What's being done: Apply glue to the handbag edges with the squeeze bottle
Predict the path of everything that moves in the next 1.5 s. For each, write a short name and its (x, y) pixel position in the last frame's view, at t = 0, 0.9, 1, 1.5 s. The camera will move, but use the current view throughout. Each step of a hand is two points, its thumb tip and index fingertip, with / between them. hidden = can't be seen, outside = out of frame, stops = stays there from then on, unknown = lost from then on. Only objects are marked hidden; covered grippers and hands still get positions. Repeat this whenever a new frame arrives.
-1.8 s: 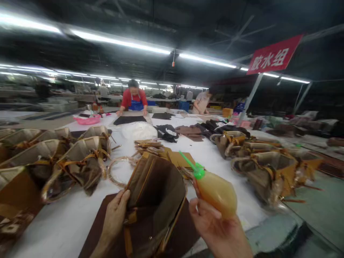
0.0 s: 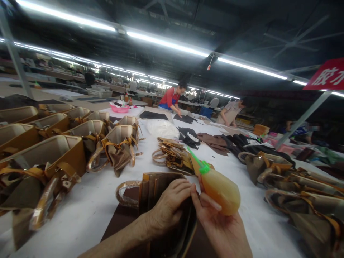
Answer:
tan and olive handbag: (161, 219) (154, 226) (156, 225) (157, 223)
left hand: (184, 213)/(202, 196) (115, 250)/(123, 232) (128, 248)/(140, 219) outside
right hand: (224, 196)/(221, 187) (225, 192)/(221, 180) stops

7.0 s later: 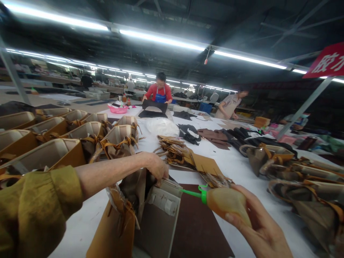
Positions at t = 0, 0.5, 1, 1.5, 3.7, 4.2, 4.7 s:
glue squeeze bottle with green nozzle: (226, 204) (227, 209) (226, 211) (229, 218) hidden hidden (224, 242)
tan and olive handbag: (139, 219) (139, 219) (140, 220) (142, 226) (141, 236) (142, 235) (146, 234)
right hand: (232, 214)/(237, 194) (232, 222)/(237, 201) (231, 227)/(237, 206) (235, 230)/(239, 209) unknown

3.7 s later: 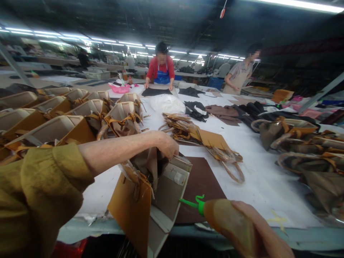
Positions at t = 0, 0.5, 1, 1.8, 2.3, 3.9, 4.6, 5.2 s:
glue squeeze bottle with green nozzle: hidden hidden (229, 204) (214, 177) (213, 180) (215, 202) (216, 201) (216, 215)
tan and olive handbag: (150, 197) (151, 196) (155, 195) (161, 194) (159, 197) (156, 207) stops

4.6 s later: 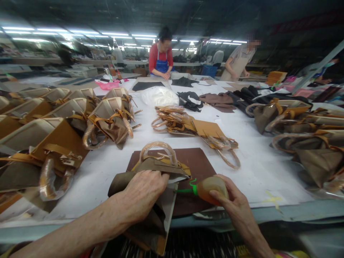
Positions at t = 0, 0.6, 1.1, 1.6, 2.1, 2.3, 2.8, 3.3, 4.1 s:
glue squeeze bottle with green nozzle: (211, 191) (211, 205) (211, 218) (216, 229) (213, 233) (214, 234) (214, 231) (213, 204) (216, 236)
left hand: (158, 195)/(167, 190) (159, 191)/(165, 188) (162, 189)/(166, 187) (160, 191)/(164, 188) (161, 191)/(163, 189) (161, 190)/(163, 188) (162, 190)/(165, 187) (161, 191)/(164, 188) (163, 190)/(163, 188)
right hand: (215, 194)/(217, 183) (215, 208)/(215, 195) (216, 224)/(216, 207) (221, 238)/(220, 214) (220, 243)/(220, 219) (219, 244)/(218, 220) (220, 240)/(221, 218) (219, 212)/(223, 198) (223, 236)/(219, 222)

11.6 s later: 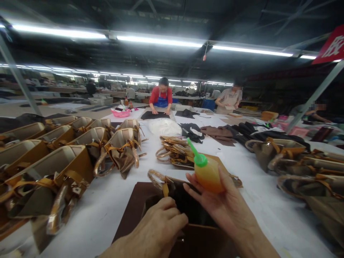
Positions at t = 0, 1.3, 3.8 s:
glue squeeze bottle with green nozzle: (209, 174) (174, 175) hidden
tan and olive handbag: (183, 226) (169, 227) (156, 211)
left hand: (184, 235)/(191, 240) (164, 213)/(170, 211) (184, 187)/(185, 186)
right hand: (222, 169)/(212, 167) (183, 169)/(171, 170) unknown

